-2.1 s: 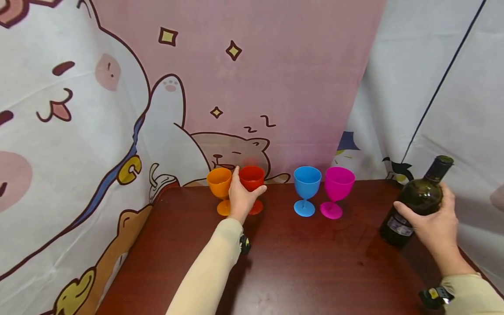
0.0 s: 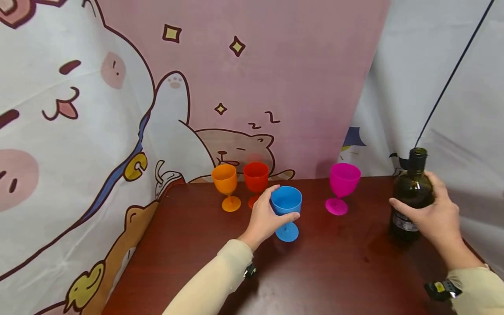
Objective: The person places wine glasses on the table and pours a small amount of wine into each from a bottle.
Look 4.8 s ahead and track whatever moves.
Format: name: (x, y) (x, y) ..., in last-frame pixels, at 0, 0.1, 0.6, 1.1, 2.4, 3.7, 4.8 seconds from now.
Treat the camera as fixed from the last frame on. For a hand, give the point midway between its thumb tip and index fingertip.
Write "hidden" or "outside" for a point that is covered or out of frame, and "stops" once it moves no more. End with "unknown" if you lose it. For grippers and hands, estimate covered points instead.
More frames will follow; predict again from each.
dark green wine bottle: (411, 197) (403, 195) (381, 191) (374, 190) (377, 186) stops
right hand: (415, 185) (403, 185) (358, 191) (347, 196) stops

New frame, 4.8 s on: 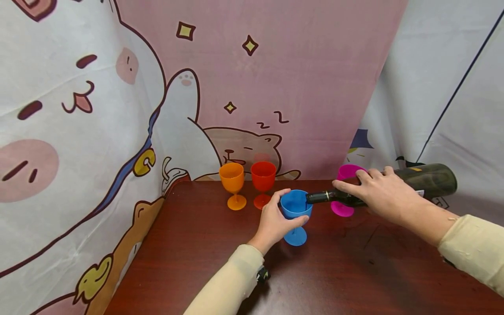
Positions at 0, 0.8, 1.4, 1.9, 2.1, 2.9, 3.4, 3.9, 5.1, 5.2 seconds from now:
dark green wine bottle: (387, 187) (388, 187) (387, 186) (386, 185) (385, 185) (381, 186) (380, 186) (379, 185) (435, 204) (438, 206)
right hand: (356, 195) (357, 195) (358, 194) (356, 194) (355, 194) (350, 193) (348, 196) (348, 197) (443, 192) (446, 193)

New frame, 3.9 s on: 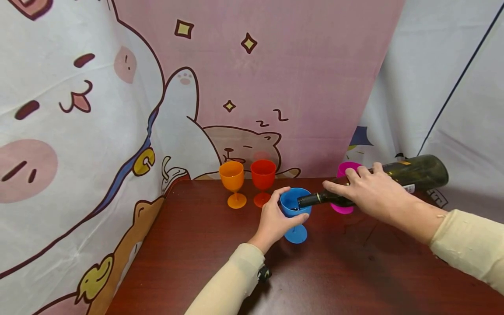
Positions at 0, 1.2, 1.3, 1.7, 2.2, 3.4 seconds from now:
blue plastic goblet: (295, 212) (297, 212) (297, 211) (299, 191) (297, 179) (294, 178)
dark green wine bottle: (380, 183) (435, 201) (438, 203) (434, 206) (433, 206) hidden
left hand: (303, 201) (305, 201) (305, 199) (306, 181) (301, 168) unknown
right hand: (348, 194) (443, 189) (446, 190) (444, 196) (443, 196) unknown

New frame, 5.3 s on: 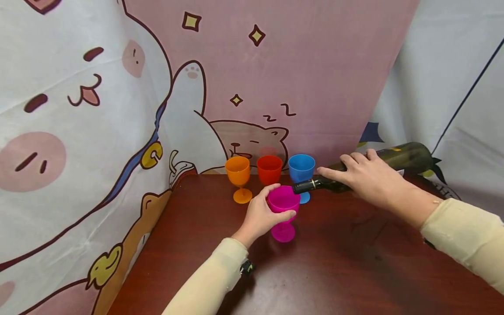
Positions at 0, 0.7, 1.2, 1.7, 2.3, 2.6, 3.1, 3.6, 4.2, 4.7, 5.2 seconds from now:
magenta plastic goblet: (283, 210) (284, 210) (283, 210) (283, 210) (283, 210) (283, 210) (283, 211) (283, 211) (285, 210) (289, 210) (331, 202)
dark green wine bottle: (369, 169) (370, 166) (367, 166) (366, 164) (364, 153) (363, 153) (366, 159) (353, 200) (435, 197) (436, 200) (437, 201)
left hand: (293, 198) (293, 198) (292, 198) (292, 198) (292, 199) (292, 199) (292, 199) (292, 199) (293, 199) (300, 199) (340, 189)
right hand: (341, 181) (342, 174) (340, 176) (339, 176) (332, 172) (331, 171) (334, 177) (348, 189) (444, 185) (448, 191) (447, 193)

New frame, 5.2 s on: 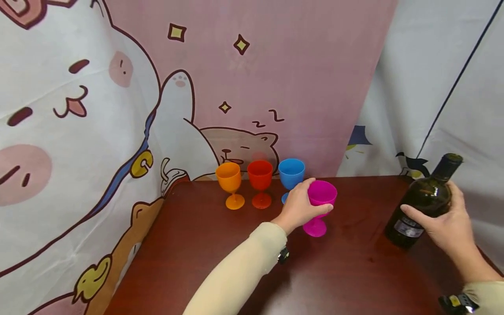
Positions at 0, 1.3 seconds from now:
magenta plastic goblet: (320, 205) (322, 183)

